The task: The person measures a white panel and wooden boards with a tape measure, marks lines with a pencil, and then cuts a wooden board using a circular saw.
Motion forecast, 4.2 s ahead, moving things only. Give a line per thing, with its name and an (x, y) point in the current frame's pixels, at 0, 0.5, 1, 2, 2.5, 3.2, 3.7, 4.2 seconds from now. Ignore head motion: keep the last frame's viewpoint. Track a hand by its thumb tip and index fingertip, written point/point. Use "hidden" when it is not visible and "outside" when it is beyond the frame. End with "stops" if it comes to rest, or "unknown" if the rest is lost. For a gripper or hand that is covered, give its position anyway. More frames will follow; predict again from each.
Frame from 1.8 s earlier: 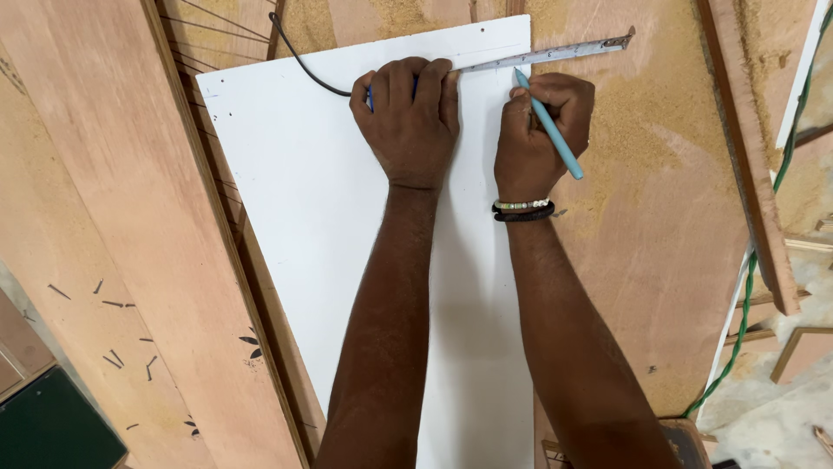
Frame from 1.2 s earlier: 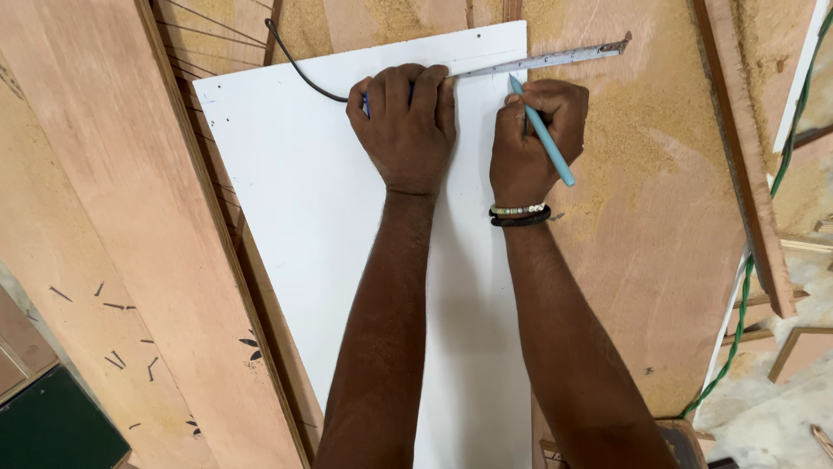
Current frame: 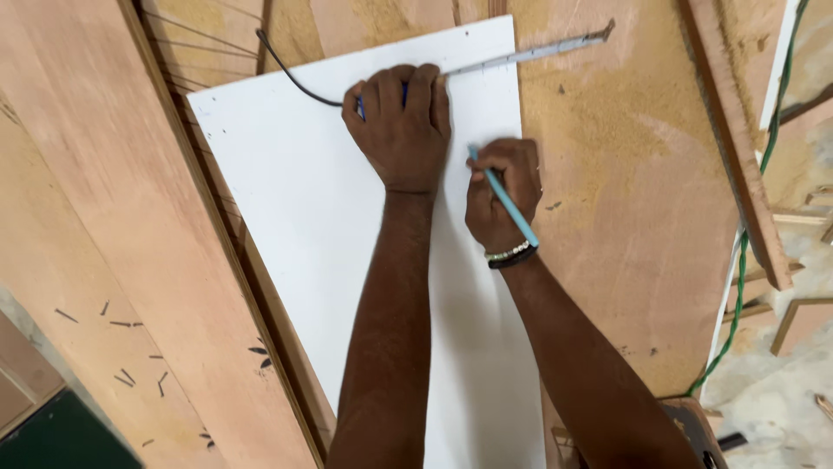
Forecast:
light blue pen: (505, 198) (514, 194) (521, 159) (531, 122) (523, 118) (524, 116) (525, 114) (624, 191)
right hand: (492, 163)/(486, 159) (482, 159)/(489, 162) (497, 126)/(497, 126) (504, 98)/(510, 94) (498, 94)/(504, 89) (498, 93)/(503, 90) (497, 90)/(503, 88) (621, 129)/(623, 116)

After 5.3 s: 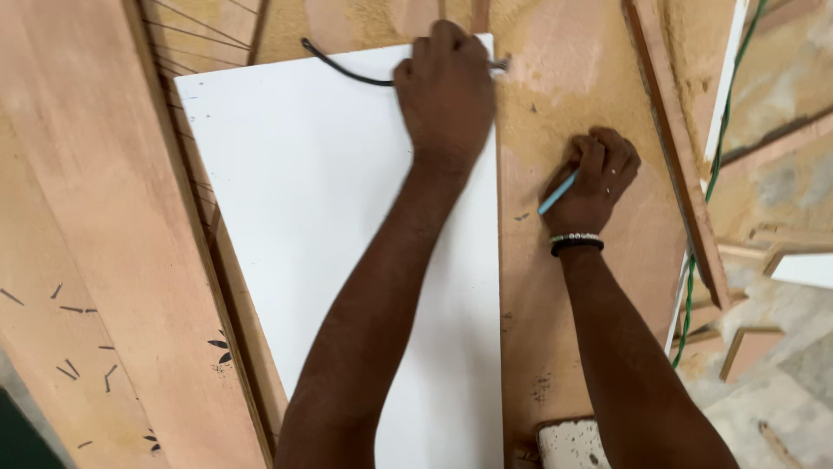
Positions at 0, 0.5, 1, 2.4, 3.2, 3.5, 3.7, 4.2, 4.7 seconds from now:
blue tape measure: (432, 72) (353, 89) (355, 95) (355, 96) (353, 96) (354, 97) (353, 96) (440, 388) (448, 425)
light blue pen: (560, 191) (558, 188) (559, 188) (557, 188) (558, 188) (559, 189) (558, 189) (561, 190) (580, 194)
left hand: (474, 60)/(470, 56) (395, 84)/(392, 78) (398, 82)/(395, 76) (397, 83)/(395, 78) (398, 84)/(394, 78) (399, 84)/(395, 78) (398, 84)/(394, 78) (468, 390)/(467, 390) (470, 409)/(471, 416)
right hand: (581, 155)/(575, 143) (579, 154)/(572, 148) (579, 164)/(569, 151) (578, 165)/(570, 151) (581, 164)/(570, 152) (582, 164)/(570, 152) (580, 163)/(569, 151) (584, 164)/(575, 153) (604, 167)/(597, 157)

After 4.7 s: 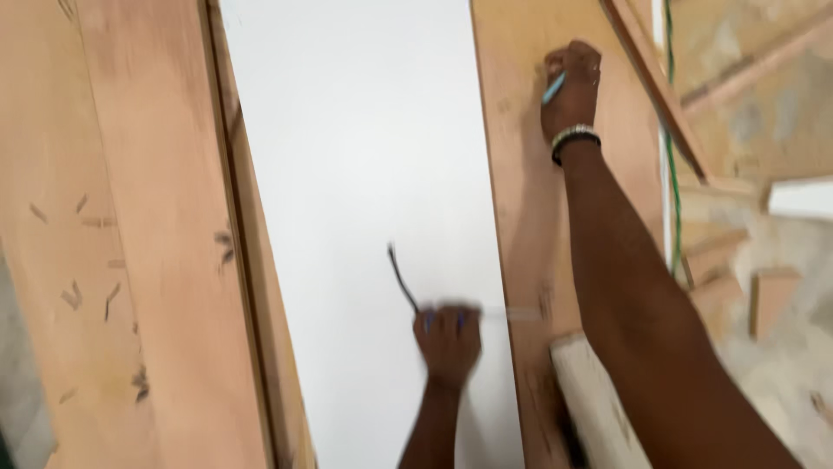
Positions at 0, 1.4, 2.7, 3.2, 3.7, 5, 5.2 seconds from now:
blue tape measure: (446, 319) outside outside stops
light blue pen: (554, 87) outside outside outside outside stops
left hand: (469, 302)/(470, 307) outside outside stops
right hand: (571, 54)/(563, 47) outside outside outside outside stops

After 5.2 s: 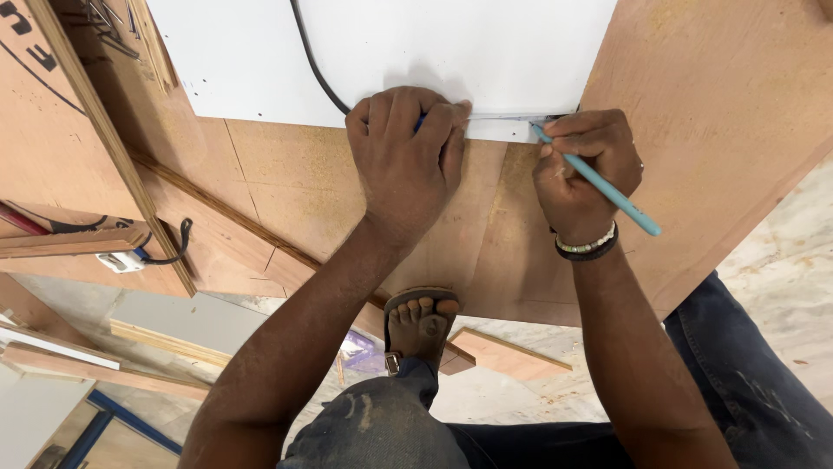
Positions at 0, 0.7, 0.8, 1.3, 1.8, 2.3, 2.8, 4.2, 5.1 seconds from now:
blue tape measure: (413, 120) (410, 122) (412, 122) (414, 114) (307, 226) (301, 251) stops
light blue pen: (596, 179) (593, 180) (594, 181) outside hidden hidden hidden hidden hidden
left hand: (461, 114)/(455, 116) (463, 116)/(453, 119) (462, 115)/(453, 119) (464, 115)/(456, 104) (326, 220)/(255, 193) (204, 224)/(196, 227) (291, 232)/(206, 234) (372, 138)/(296, 38) outside
right hand: (554, 139)/(564, 143) (549, 139)/(563, 149) (550, 142)/(562, 148) (774, 141)/(806, 121) unknown

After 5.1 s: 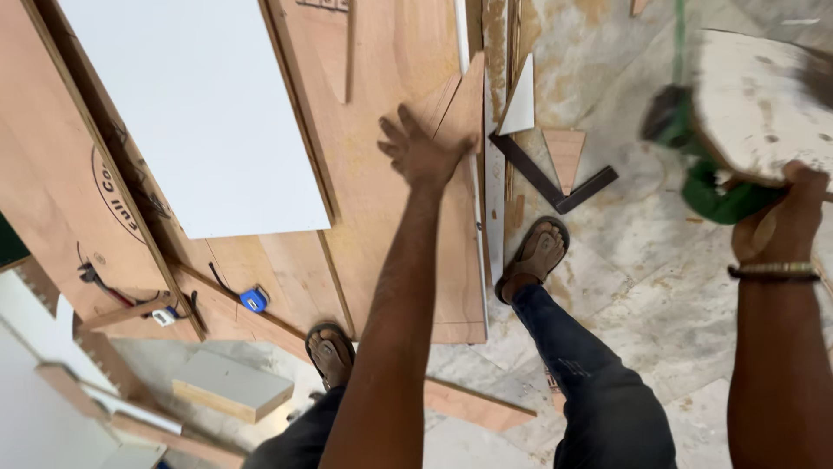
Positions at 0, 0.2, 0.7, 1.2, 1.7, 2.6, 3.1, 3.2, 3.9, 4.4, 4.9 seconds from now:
wide white panel: (202, 104) (202, 104) (202, 104) (202, 104) (202, 104) outside outside outside outside outside outside
green circular saw: (742, 128) (784, 148) (760, 175) (740, 180) stops
triangular plywood offcut: (440, 111) (503, 119) outside outside outside outside hidden hidden hidden hidden hidden
triangular plywood offcut: (465, 107) (511, 59) outside outside outside outside hidden hidden hidden hidden hidden
thin short wooden stick: (349, 55) (349, 55) (349, 55) (360, 39) hidden hidden hidden hidden hidden hidden hidden
small printed plywood scrap: (323, 5) (323, 5) (323, 5) (323, 5) (394, 21) hidden hidden hidden hidden hidden hidden
left hand: (477, 145)/(402, 107) (512, 132)/(469, 95) (472, 112)/(420, 70) (427, 24)/(355, 27) (433, 50)/(385, 63) (284, 22)/(303, 25) outside/(562, 6) outside/(568, 10) outside outside outside
right hand: (791, 166)/(780, 148) (830, 168)/(809, 167) (773, 203)/(764, 203) outside outside outside outside outside outside unknown

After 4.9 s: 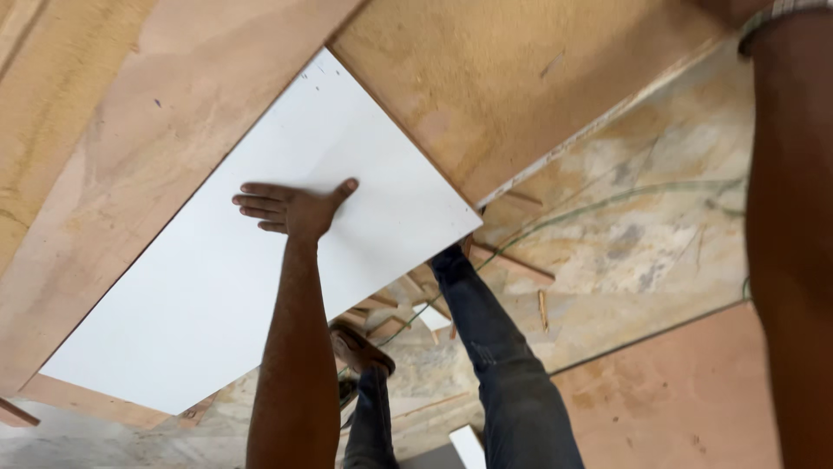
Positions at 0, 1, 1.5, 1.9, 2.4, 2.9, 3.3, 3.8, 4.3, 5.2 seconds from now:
wide white panel: (267, 248) (253, 256) (253, 256) (253, 256) (253, 256) (274, 252) (262, 264) (287, 283) stops
narrow white laminated board: (716, 171) (446, 316) outside (438, 317) (606, 50) outside stops
long plywood plank: (169, 137) (169, 137) (169, 137) (169, 137) (169, 137) (169, 137) (218, 91) (228, 175) (226, 284) (285, 298)
left hand: (351, 183)/(244, 192) (208, 402)/(213, 384) outside (259, 345)/(261, 347) (405, 236)/(388, 219) (337, 316)/(344, 312) (382, 298)/(384, 287) (169, 276)/(208, 250) (213, 315)/(231, 295) (248, 343)/(261, 342)
right hand: (676, 37)/outside (600, 224)/(579, 181) outside (594, 207)/(560, 157) (605, 45)/(610, 48) outside/(408, 4) outside unknown

